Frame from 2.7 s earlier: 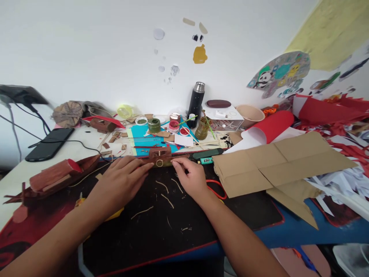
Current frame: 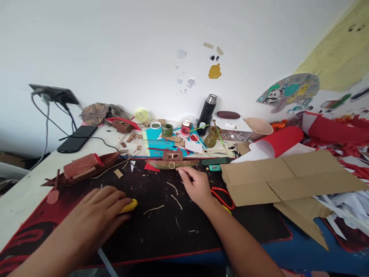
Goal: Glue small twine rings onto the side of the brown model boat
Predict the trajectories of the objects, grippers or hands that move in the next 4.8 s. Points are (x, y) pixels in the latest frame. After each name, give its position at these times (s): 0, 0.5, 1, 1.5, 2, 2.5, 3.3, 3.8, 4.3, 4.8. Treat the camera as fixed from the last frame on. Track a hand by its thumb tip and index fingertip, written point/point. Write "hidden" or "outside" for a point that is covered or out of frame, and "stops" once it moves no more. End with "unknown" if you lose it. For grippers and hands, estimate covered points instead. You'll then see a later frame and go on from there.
longer piece of twine: (154, 209) (154, 209) (154, 209) (159, 205) (171, 182) (174, 165) (175, 165) (176, 149) (177, 155) (170, 189)
left hand: (128, 211)/(135, 204) (126, 201)/(135, 197) (135, 199)/(142, 194) (150, 201)/(153, 207) (167, 184)/(163, 188) (173, 163)/(168, 169) (173, 165)/(170, 163) (179, 155)/(173, 150) (173, 155)/(168, 157) (162, 188)/(162, 193)
right hand: (181, 171)/(175, 171) (183, 167)/(177, 168) (186, 199)/(186, 203) (192, 192)/(192, 197) (176, 182)/(175, 182) (175, 157)/(174, 163) (178, 159)/(176, 165) (182, 141)/(181, 147) (183, 153)/(181, 159) (186, 193)/(189, 190)

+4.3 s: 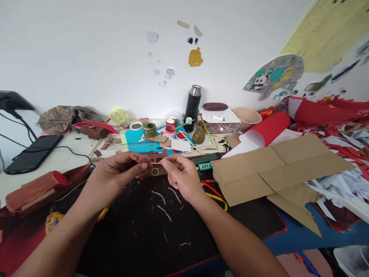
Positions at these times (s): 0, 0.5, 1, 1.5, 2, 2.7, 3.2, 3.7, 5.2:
longer piece of twine: (155, 163) (155, 201) (151, 205) stops
short piece of twine: (175, 194) (175, 194) (171, 193) (156, 197) (155, 194) (149, 156) (151, 159) (151, 160) (154, 169)
left hand: (151, 164)/(147, 165) (146, 201)/(148, 206) (147, 204)/(148, 198) (155, 192)/(154, 189) (149, 185)/(146, 186) (139, 153)/(137, 155) (143, 156)/(140, 159) (144, 157)/(140, 161) (154, 168)/(153, 167)
right hand: (163, 159)/(163, 166) (175, 201)/(179, 195) (176, 200)/(179, 202) (155, 203)/(164, 203) (157, 199)/(166, 199) (156, 157)/(159, 165) (156, 160)/(168, 176) (154, 164)/(157, 162) (152, 173)/(157, 174)

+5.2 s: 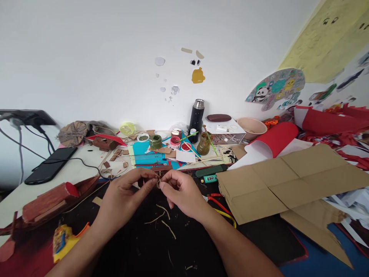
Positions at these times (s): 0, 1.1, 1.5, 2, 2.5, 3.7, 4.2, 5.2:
left hand: (159, 180)/(158, 179) (151, 187)/(161, 183) (155, 187)/(160, 186) (154, 184)/(155, 185) (155, 188)/(157, 189) (158, 185)/(157, 185) stops

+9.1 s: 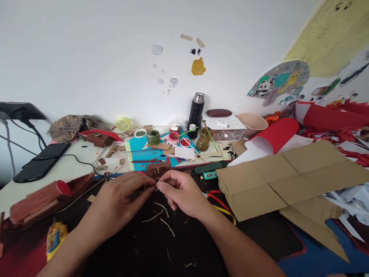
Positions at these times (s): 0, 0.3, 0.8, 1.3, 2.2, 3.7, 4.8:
yellow hot glue gun: (56, 239) (56, 239) (56, 239) (56, 239) (56, 239) (32, 267) (82, 211)
short piece of twine: (156, 185) (156, 183) (155, 183) (156, 184) (156, 183) (11, 188) (0, 218)
left hand: (154, 186)/(157, 187) (153, 185)/(153, 186) (156, 185)/(155, 189) (156, 183)/(155, 179) (152, 181)/(151, 180) (4, 186)/outside (5, 217)/outside
right hand: (155, 185)/(159, 188) (158, 179)/(158, 180) (157, 185)/(154, 184) (159, 183)/(158, 184) (157, 179)/(159, 181) (65, 274)/(80, 234) (105, 199)/(109, 205)

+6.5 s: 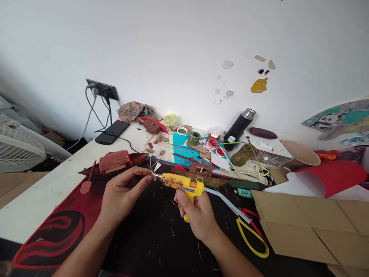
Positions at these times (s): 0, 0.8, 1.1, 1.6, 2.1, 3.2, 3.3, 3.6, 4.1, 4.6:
yellow hot glue gun: (184, 185) (185, 186) (184, 186) (184, 186) (183, 186) (135, 219) (139, 223) stops
short piece of twine: (153, 176) (153, 176) (153, 176) (152, 175) (152, 175) (150, 177) (156, 180) (174, 187) (185, 191) (187, 192)
left hand: (152, 176)/(151, 176) (151, 176)/(151, 175) (150, 175)/(151, 176) (149, 175)/(152, 176) (149, 174)/(153, 175) (151, 176)/(146, 176) (156, 179)/(152, 178) (172, 187)/(169, 187) (186, 192)/(182, 192) (186, 195)/(182, 192)
right hand: (178, 189)/(176, 206) (177, 190)/(177, 206) (177, 190)/(180, 211) (176, 190)/(181, 210) (175, 190)/(178, 207) (143, 218)/(148, 207) (164, 198)/(163, 201) (184, 191)/(182, 188) (187, 194)/(185, 190) (191, 193)/(187, 194)

